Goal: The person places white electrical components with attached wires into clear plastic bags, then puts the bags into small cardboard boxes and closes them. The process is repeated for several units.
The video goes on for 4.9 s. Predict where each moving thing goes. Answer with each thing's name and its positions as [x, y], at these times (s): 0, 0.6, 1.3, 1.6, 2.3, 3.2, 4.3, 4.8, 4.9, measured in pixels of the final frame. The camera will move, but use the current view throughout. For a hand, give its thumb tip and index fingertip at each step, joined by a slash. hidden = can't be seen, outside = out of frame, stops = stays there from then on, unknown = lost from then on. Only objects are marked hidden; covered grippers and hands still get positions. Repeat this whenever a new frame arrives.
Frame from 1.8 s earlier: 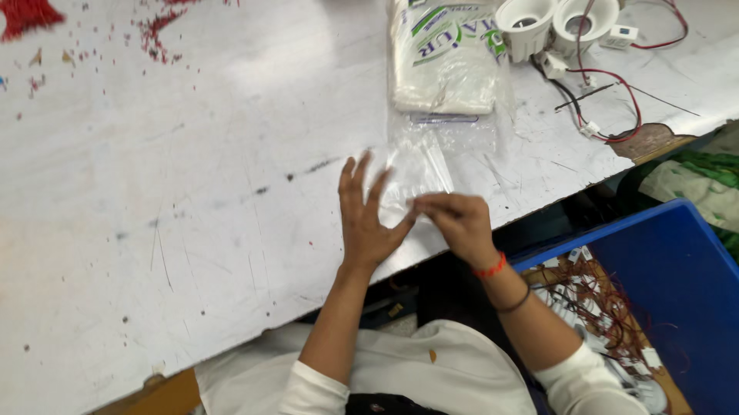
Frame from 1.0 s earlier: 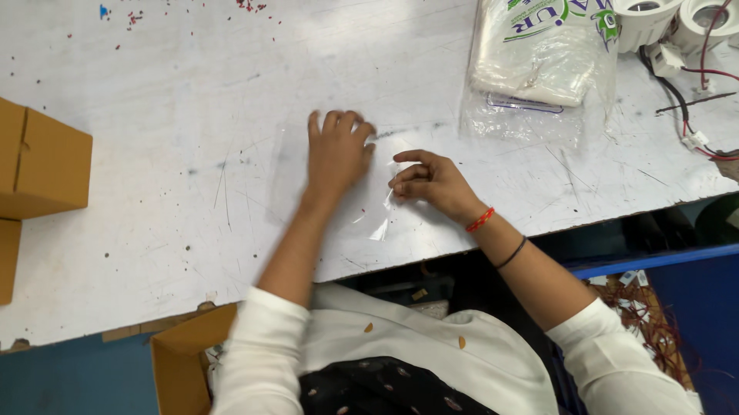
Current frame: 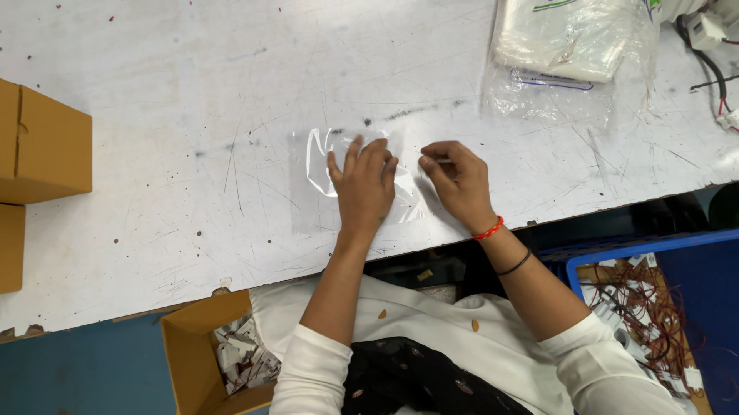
clear plastic bag: [352, 182] [368, 180] [372, 174] [375, 174] [371, 143] [406, 173] [361, 155] stops
white downlight with wires and driver: [679, 8] [679, 8] [679, 8] [679, 8] [679, 8] [679, 8] [679, 8] outside outside
left hand: [394, 161]/[387, 162] [411, 167]/[401, 165] [409, 158]/[404, 176] [423, 171]/[414, 182] [419, 183]/[393, 158] [446, 234]/[464, 207] [400, 188]/[408, 170] [400, 180]/[407, 166] [399, 180]/[405, 164]
right hand: [424, 159]/[426, 151] [419, 176]/[428, 189] [421, 179]/[418, 177] [422, 179]/[433, 188] [422, 188]/[434, 178] [448, 184]/[413, 162] [723, 31]/outside outside [674, 5]/outside

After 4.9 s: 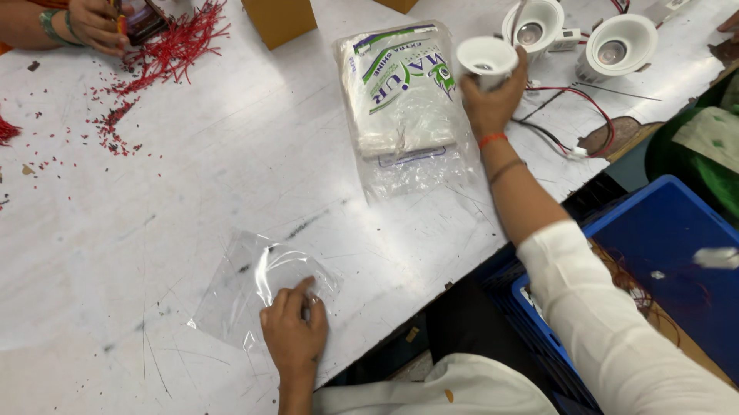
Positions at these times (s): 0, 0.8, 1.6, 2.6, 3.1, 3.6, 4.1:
clear plastic bag: [263, 290] [260, 289] [234, 325] [249, 301] [237, 283] [247, 268] [267, 263]
white downlight with wires and driver: [486, 61] [349, 306] [323, 300] [274, 297] [249, 282] [262, 269] [280, 266]
left hand: [311, 297]/[311, 280] [318, 283]/[321, 270] [291, 308]/[285, 304] [285, 351]/[266, 348] [282, 330]/[277, 333] [254, 315]/[251, 322] [261, 305]/[251, 306]
right hand: [466, 75]/[520, 44] [354, 342]/[346, 276] [330, 336]/[320, 281] [311, 310]/[322, 299] [280, 295]/[305, 286] [299, 283]/[308, 282] [308, 280]/[327, 292]

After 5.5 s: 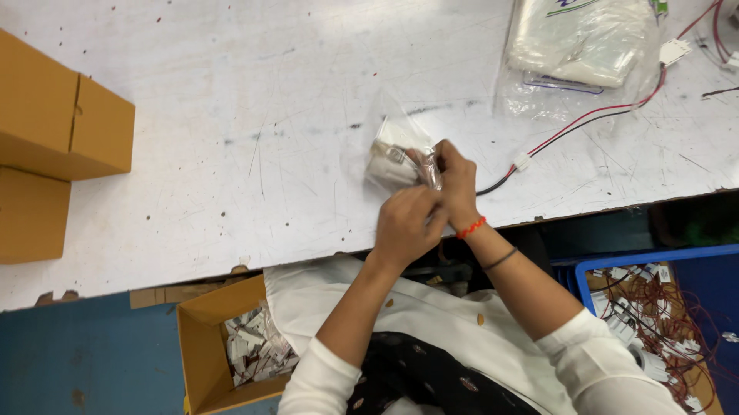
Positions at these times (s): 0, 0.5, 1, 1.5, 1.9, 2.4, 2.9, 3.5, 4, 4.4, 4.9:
clear plastic bag: [398, 144] [406, 176] [410, 165] [407, 190] [426, 170] [453, 154] [399, 158] stops
white downlight with wires and driver: [398, 156] [391, 177] [392, 169] [383, 185] [395, 165] [426, 162] [397, 174] [393, 165] [379, 163] [375, 165] [374, 157]
left hand: [445, 204]/[440, 197] [354, 191]/[388, 149] [404, 200]/[428, 157] [382, 208]/[393, 168] [420, 177]/[418, 143] [458, 175]/[429, 112] [442, 90]/[454, 89] [485, 119]/[483, 96] [464, 121]/[441, 99] [448, 130]/[453, 95] [451, 137]/[454, 104]
right hand: [413, 162]/[435, 166] [676, 105]/[661, 86] [613, 134]/[600, 119] [559, 186]/[569, 150] [594, 174]/[592, 160] outside [677, 141]/[709, 117] [474, 170]/[483, 149] [504, 185]/[503, 123] [607, 238]/[596, 182] [511, 177]/[502, 189]

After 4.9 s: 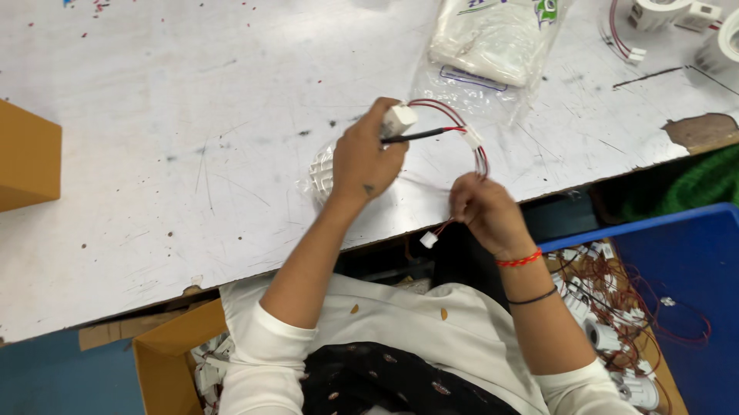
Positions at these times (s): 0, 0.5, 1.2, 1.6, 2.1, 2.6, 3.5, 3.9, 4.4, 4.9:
clear plastic bag: [322, 175] [322, 175] [322, 175] [322, 175] [367, 163] [427, 124] [465, 124] [381, 93] [375, 139] [396, 130]
white downlight with wires and driver: [326, 174] [333, 175] [320, 174] [347, 181] [367, 165] [428, 129] [465, 132] [385, 98] [377, 139] [397, 130]
small brown cardboard box: hidden hidden hidden hidden hidden hidden outside [366, 76] [391, 121] [392, 118]
left hand: [400, 145]/[398, 113] [430, 175]/[419, 144] [398, 165]/[398, 142] [378, 183]/[342, 83] [385, 165]/[363, 142] [406, 84]/[418, 55] outside [368, 152]/[372, 148] [383, 180]/[382, 166] [408, 179]/[406, 149]
right hand: [463, 177]/[456, 190] [507, 80]/[505, 113] [442, 181]/[448, 88] [430, 123]/[417, 128] [402, 151]/[396, 140] [438, 133]/[423, 97] [473, 149]/[469, 108] [392, 139]/[425, 65] [401, 163]/[396, 119] [431, 111]/[427, 106]

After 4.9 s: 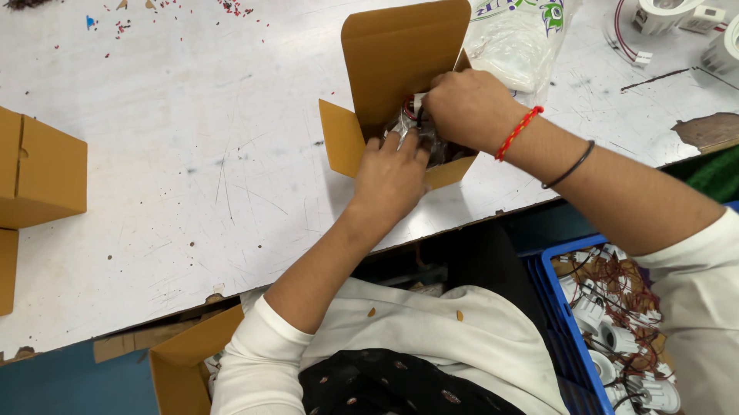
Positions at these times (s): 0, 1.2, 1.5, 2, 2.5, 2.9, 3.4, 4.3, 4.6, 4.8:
clear plastic bag: [410, 133] [413, 143] [402, 147] [417, 150] [432, 162] [432, 162] hidden hidden hidden hidden
white downlight with wires and driver: [410, 133] [410, 143] [404, 145] [419, 147] [432, 158] [432, 158] hidden hidden hidden hidden
small brown cardboard box: [404, 121] [415, 134] [410, 135] [423, 139] [424, 146] [423, 164] [421, 189] [420, 181] [429, 183] [430, 193]
left hand: [420, 181]/[418, 152] [435, 196]/[427, 153] [327, 116]/[302, 99] [416, 82]/[374, 86] [419, 110]/[376, 87] [381, 136]/[383, 129] [402, 235]/[404, 143] [401, 239]/[413, 144] [403, 244]/[414, 146] [409, 244]/[415, 154]
right hand: [444, 114]/[440, 110] [436, 140]/[442, 137] [437, 144]/[442, 146] [431, 160]/[440, 159] [469, 114]/[458, 91] [466, 131]/[453, 127] [449, 230]/[417, 156] [442, 221]/[412, 165] [433, 228]/[412, 176] [433, 247]/[421, 187]

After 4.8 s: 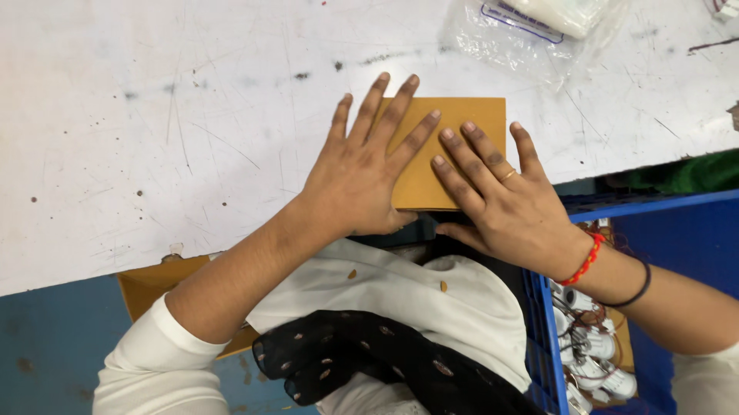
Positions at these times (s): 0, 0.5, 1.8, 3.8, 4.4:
small brown cardboard box: [441, 153] [438, 135] outside hidden hidden
left hand: [413, 220]/[435, 113] [424, 201]/[421, 106] outside unknown
right hand: [441, 229]/[438, 158] [440, 197]/[440, 195] [450, 162]/[454, 158] [464, 118]/[459, 111] unknown

